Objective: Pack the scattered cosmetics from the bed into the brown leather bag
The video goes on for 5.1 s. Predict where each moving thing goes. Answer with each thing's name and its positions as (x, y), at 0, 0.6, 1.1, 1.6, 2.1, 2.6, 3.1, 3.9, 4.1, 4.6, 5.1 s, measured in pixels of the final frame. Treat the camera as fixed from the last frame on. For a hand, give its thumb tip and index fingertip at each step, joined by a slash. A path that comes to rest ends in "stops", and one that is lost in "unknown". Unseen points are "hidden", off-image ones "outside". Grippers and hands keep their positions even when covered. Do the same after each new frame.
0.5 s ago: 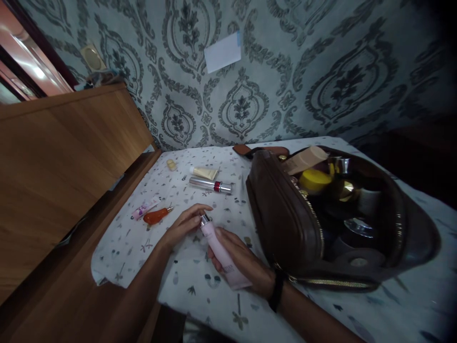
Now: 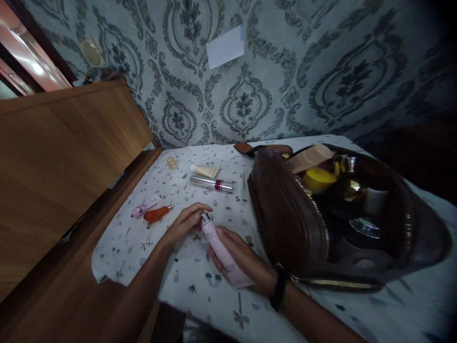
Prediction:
pale pink tube with silver cap: (224, 254) (225, 255) (226, 254) (229, 259) (231, 260) (214, 247) (216, 259) hidden hidden outside (340, 185)
left hand: (201, 213)/(212, 214) (203, 222)/(213, 207) (205, 219)/(214, 208) (204, 217)/(213, 212) (206, 218)/(212, 217) (199, 207)/(205, 203) (206, 215)/(215, 210) unknown
right hand: (214, 227)/(209, 240) (215, 226)/(210, 239) (216, 224)/(209, 234) (217, 223)/(204, 236) (217, 226)/(202, 235) (212, 233)/(207, 226) (215, 231)/(209, 224) unknown

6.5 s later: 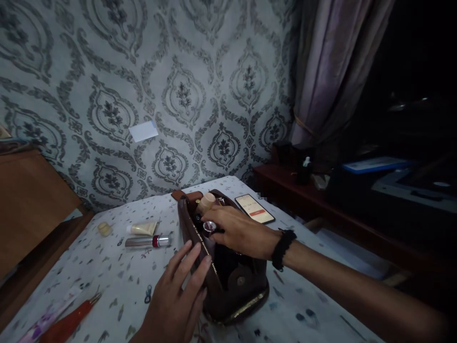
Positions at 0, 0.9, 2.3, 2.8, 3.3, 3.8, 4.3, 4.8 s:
white and purple tube with pink cap: (50, 316) (50, 316) (96, 274) (137, 281) (141, 278) (132, 284) (132, 289) (131, 294)
left hand: (197, 282)/(211, 259) (150, 292)/(157, 279) (88, 278)/(88, 277) (124, 265)/(132, 254) (121, 264)/(129, 259) (117, 264)/(127, 259) (121, 265)/(130, 260) (121, 267)/(131, 263)
right hand: (213, 234)/(201, 221) outside (140, 295)/(139, 300) (150, 283)/(145, 285) (152, 271)/(142, 288) (135, 292)/(139, 290) (129, 307)/(140, 293) (129, 308)/(138, 293)

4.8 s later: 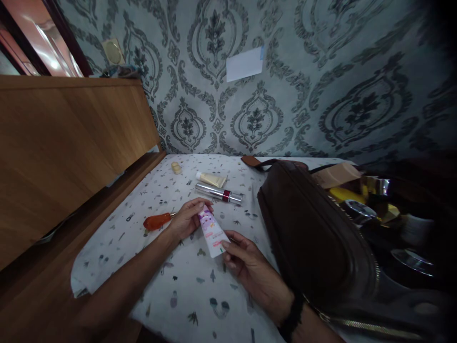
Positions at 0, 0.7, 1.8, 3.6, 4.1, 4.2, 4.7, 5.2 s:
white and purple tube with pink cap: (212, 231) (212, 227) (256, 279) hidden hidden hidden (386, 169) (351, 190)
left hand: (206, 203)/(210, 204) (203, 202)/(208, 199) (237, 215)/(238, 216) (420, 330)/outside (415, 295)/(406, 276) (404, 288)/(405, 276) (373, 277)/(389, 274) (359, 275)/(374, 275)
right hand: (218, 242)/(219, 234) (223, 236)/(218, 234) (236, 270)/(219, 238) outside unknown

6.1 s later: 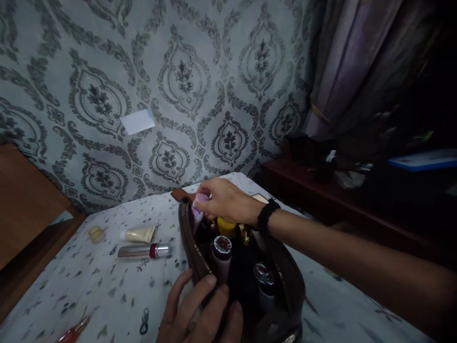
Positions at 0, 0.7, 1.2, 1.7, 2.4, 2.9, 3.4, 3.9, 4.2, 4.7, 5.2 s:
white and purple tube with pink cap: (199, 207) (191, 207) hidden hidden (196, 217) stops
orange glass bottle: (73, 333) (73, 333) (73, 333) (73, 333) (73, 333) (73, 333) (73, 333) (73, 333) (63, 341) outside (85, 342)
left hand: (217, 299)/(231, 307) (223, 309)/(235, 311) (234, 310)/(241, 310) (231, 327)/(239, 310) (148, 293)/(156, 279) (121, 238)/(127, 231) (128, 251)/(133, 239) (88, 305)/(96, 285) (79, 317)/(88, 301) outside outside/(92, 325)
right hand: (199, 203)/(198, 206) (197, 212)/(190, 211) unknown

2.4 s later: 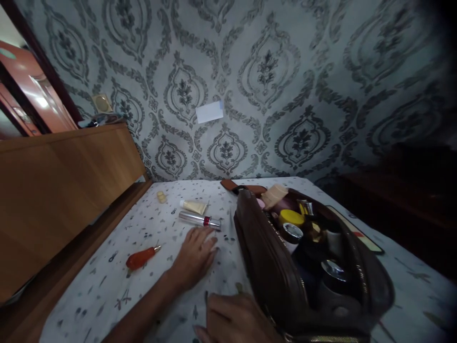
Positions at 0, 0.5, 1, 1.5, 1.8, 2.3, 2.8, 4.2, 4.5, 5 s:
orange glass bottle: (141, 257) (141, 257) (141, 257) (141, 257) (143, 257) (147, 256) (170, 257) (235, 272) (368, 264) (370, 273)
left hand: (211, 248)/(218, 241) (184, 205)/(188, 201) (189, 216)/(193, 208) (164, 240)/(169, 230) (159, 244)/(162, 238) (138, 266)/(142, 257) (167, 270)/(171, 251) (220, 254)/(260, 278) (314, 296)/(324, 271) (311, 311)/(328, 299)
right hand: (200, 324)/(208, 342) (191, 259)/(194, 269) (193, 267)/(195, 276) (188, 268)/(193, 280) (188, 265)/(195, 278) (188, 266)/(193, 278) (187, 266)/(186, 261) (328, 285)/(306, 275) unknown

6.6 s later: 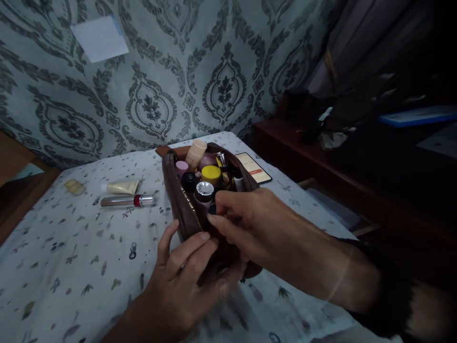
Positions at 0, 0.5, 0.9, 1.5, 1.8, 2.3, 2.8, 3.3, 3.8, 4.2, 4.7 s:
orange glass bottle: (226, 250) hidden hidden hidden hidden hidden (208, 222) (208, 222) (208, 222) hidden hidden
left hand: (226, 266)/(239, 263) (215, 267)/(236, 266) (205, 268)/(221, 266) (193, 263)/(209, 260) (194, 262)/(210, 260) (195, 262)/(211, 259) (195, 264)/(210, 259) (183, 265)/(193, 256) (116, 217)/(111, 200) (110, 192)/(108, 182) (119, 191)/(114, 185)
right hand: (212, 215)/(226, 232) (216, 224)/(224, 239) (212, 224)/(208, 234) (211, 223)/(211, 231) (211, 223)/(208, 228) (211, 220)/(211, 230) (231, 199)/(234, 221) outside (122, 285)/(130, 298) (116, 257)/(128, 264) (118, 259)/(129, 265)

